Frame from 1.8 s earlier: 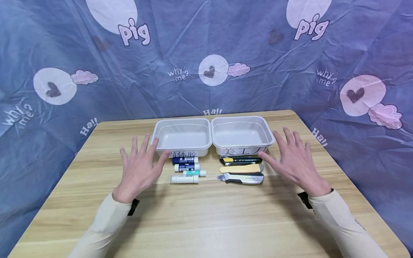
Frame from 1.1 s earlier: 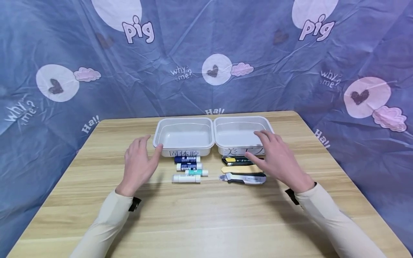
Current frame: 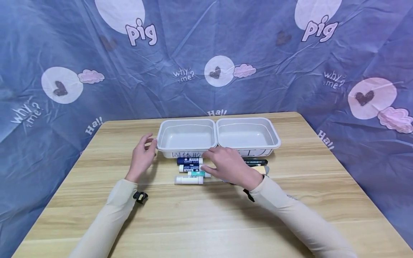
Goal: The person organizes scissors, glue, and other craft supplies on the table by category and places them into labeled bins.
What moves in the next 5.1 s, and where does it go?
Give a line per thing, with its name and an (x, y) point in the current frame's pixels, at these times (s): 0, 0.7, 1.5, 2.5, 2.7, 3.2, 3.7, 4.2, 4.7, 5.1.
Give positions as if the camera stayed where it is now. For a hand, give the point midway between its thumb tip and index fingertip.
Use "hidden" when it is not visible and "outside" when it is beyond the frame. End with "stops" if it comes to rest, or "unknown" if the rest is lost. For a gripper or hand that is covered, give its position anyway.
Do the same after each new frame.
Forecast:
white glue stick: (189, 181) (189, 181) (189, 180) (189, 181) (189, 181) (189, 179) (191, 173) (194, 160) (199, 150) (203, 146)
right hand: (205, 164) (200, 176) (200, 184) (200, 184) (200, 184) (200, 181) (201, 174) (204, 162) (210, 152) (214, 148)

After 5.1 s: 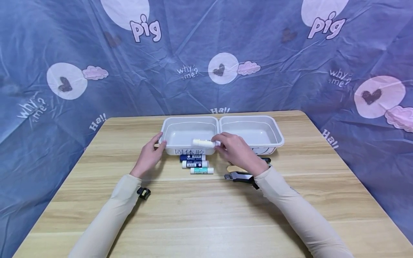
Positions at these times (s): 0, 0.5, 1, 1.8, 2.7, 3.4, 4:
right hand: (217, 146) (221, 143) (223, 142) (222, 141) (223, 139) (220, 142) (216, 153)

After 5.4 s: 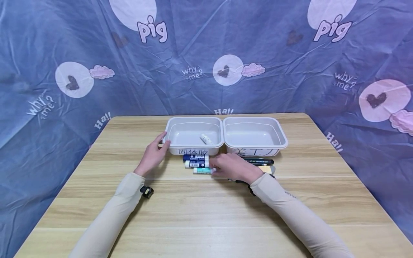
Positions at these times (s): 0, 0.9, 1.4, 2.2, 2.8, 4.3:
teal and white glue stick: (205, 171) (204, 174) (203, 173) (203, 161) (202, 149) (208, 132)
right hand: (217, 175) (217, 175) (215, 172) (216, 161) (215, 150) (219, 134)

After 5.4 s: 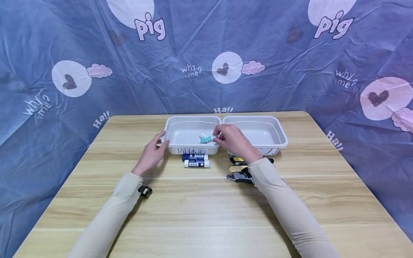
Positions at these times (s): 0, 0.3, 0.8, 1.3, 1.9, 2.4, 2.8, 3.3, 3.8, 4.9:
right hand: (217, 139) (217, 139) (217, 140) (215, 141) (209, 150) (206, 158) (204, 163) (203, 166) (203, 169) (201, 170)

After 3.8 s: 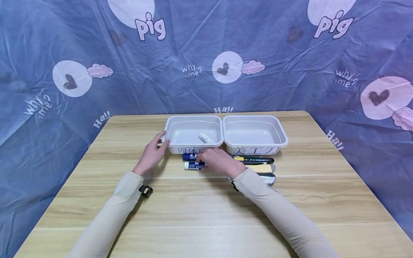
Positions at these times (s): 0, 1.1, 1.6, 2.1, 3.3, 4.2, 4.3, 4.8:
blue glue stick with white ends: (197, 166) (195, 168) (195, 166) (195, 162) (196, 156) (197, 150) (198, 149) (200, 145)
right hand: (204, 169) (201, 170) (201, 168) (202, 165) (203, 159) (205, 154) (206, 153) (208, 149)

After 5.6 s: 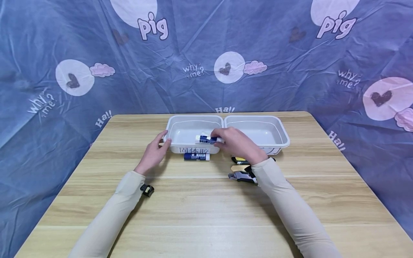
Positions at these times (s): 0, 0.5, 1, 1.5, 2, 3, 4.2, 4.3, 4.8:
blue glue stick with white ends: (208, 140) (212, 137) (214, 136) (214, 136) (210, 141) (195, 141) stops
right hand: (216, 142) (220, 139) (222, 138) (222, 139) (222, 138) (213, 146) (203, 160) stops

